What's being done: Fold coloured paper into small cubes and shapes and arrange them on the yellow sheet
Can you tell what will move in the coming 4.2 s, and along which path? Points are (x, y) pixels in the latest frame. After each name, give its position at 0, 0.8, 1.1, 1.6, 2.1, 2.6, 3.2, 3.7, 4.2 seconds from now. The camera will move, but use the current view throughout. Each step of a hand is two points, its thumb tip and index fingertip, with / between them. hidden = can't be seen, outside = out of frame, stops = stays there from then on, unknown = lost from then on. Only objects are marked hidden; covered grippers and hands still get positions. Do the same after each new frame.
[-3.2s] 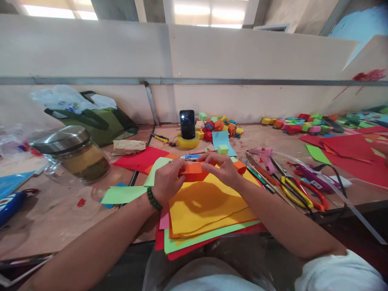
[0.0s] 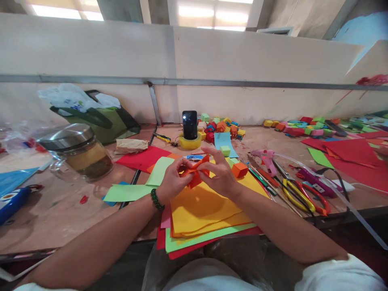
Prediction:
orange folded paper cube: (198, 172) (200, 179) (202, 179) (199, 181) (200, 179) (203, 177) (200, 177) (201, 182) (201, 185)
left hand: (192, 174)/(191, 169) (198, 178)/(197, 172) (200, 180)/(198, 172) (200, 176)/(197, 177) (199, 173)/(198, 178) (200, 183)/(197, 173) (203, 186)/(204, 162) (195, 180)/(200, 177) (193, 182)/(198, 183)
right hand: (200, 170)/(197, 172) (202, 175)/(201, 180) (205, 174)/(206, 183) (203, 175)/(199, 180) (200, 173)/(198, 177) (202, 172)/(204, 175) (208, 171)/(198, 162) (203, 176)/(192, 163) (200, 180)/(194, 164)

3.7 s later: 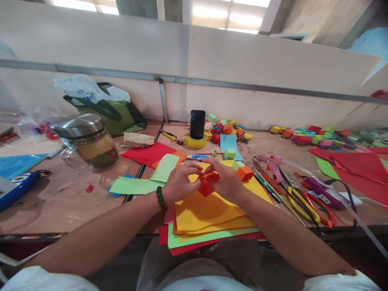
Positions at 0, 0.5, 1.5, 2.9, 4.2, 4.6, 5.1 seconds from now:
orange folded paper cube: (207, 181) (206, 184) (203, 173) (199, 173) (200, 180) (198, 178) (202, 173)
right hand: (209, 176)/(200, 162) (205, 179)/(201, 163) (207, 175)/(203, 168) (201, 172)/(199, 174) (203, 175)/(202, 178) (202, 179)/(204, 172) (208, 170)/(206, 172)

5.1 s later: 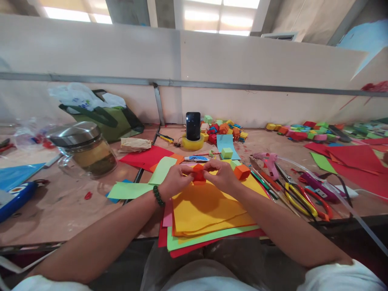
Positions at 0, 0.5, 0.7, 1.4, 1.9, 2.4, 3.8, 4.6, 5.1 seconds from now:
left hand: (196, 175)/(200, 178) (194, 176)/(204, 178) (196, 175)/(203, 181) (206, 187)/(208, 162) (201, 186)/(208, 166) (201, 187)/(208, 168) (205, 176)/(200, 171) (200, 185)/(203, 165) (200, 186)/(205, 164)
right hand: (204, 171)/(203, 173) (197, 172)/(201, 175) (195, 176)/(201, 175) (202, 171)/(198, 171) (206, 169)/(203, 173) (206, 172)/(201, 173) (198, 173)/(200, 172) (197, 177)/(199, 182) (197, 177)/(199, 182)

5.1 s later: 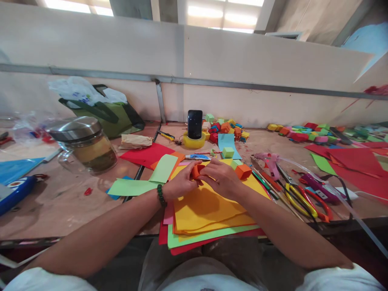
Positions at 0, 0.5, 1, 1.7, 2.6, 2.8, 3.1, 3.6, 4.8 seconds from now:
left hand: (202, 184)/(206, 162) (198, 183)/(204, 159) (199, 162)/(207, 162) (201, 166)/(206, 161) (201, 168)/(203, 160) (199, 163)/(205, 159) (197, 161)/(205, 159) (203, 167)/(206, 175) (200, 162)/(203, 163)
right hand: (199, 175)/(201, 180) (200, 174)/(199, 176) (199, 176)/(201, 181) (201, 174)/(200, 176) (197, 178)/(195, 177) (197, 179)/(197, 179) (196, 176)/(197, 175) (207, 169)/(203, 170) (202, 169)/(202, 170)

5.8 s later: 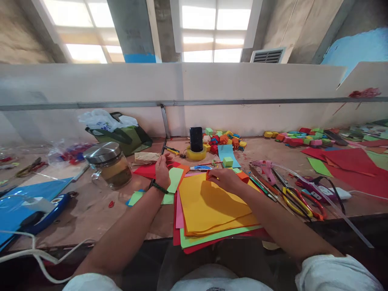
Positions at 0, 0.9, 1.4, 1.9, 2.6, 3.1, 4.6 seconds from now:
orange folded paper cube: (210, 175) (228, 196) (231, 195) (236, 186) (219, 176) stops
light green paper strip: (174, 179) (179, 171) hidden hidden (174, 170) (184, 163) (225, 197)
orange paper strip: hidden (184, 168) (183, 169) (174, 160) (182, 159) (187, 161) (188, 181)
left hand: (165, 153)/(170, 154) (177, 176)/(178, 168) (173, 178)/(180, 166) (169, 160)/(171, 162) (183, 168)/(174, 174) (191, 165)/(176, 168) (221, 207)/(230, 204)
right hand: (210, 177)/(209, 178) (237, 196)/(228, 197) (241, 196)/(234, 195) (244, 188)/(237, 188) (245, 188)/(238, 186) (248, 192)/(240, 190) (239, 200)/(228, 196)

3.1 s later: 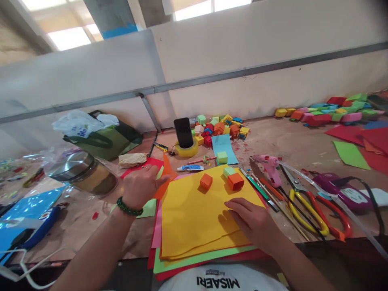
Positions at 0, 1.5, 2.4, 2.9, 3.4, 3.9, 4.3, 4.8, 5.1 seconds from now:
light green paper strip: (158, 174) (206, 217) (213, 216) (210, 218) (209, 216) (209, 213) (209, 215) stops
orange paper strip: (166, 167) (173, 187) stops
left hand: (169, 174)/(153, 179) (200, 229)/(213, 222) (207, 248)/(209, 225) (203, 232)/(207, 220) (193, 218)/(192, 228) (191, 208)/(184, 220) stops
right hand: (235, 210)/(226, 206) (219, 227)/(205, 220) (238, 220)/(225, 216) (233, 223)/(226, 225) (230, 219)/(227, 223) (228, 209)/(233, 217) (229, 208)/(234, 217) stops

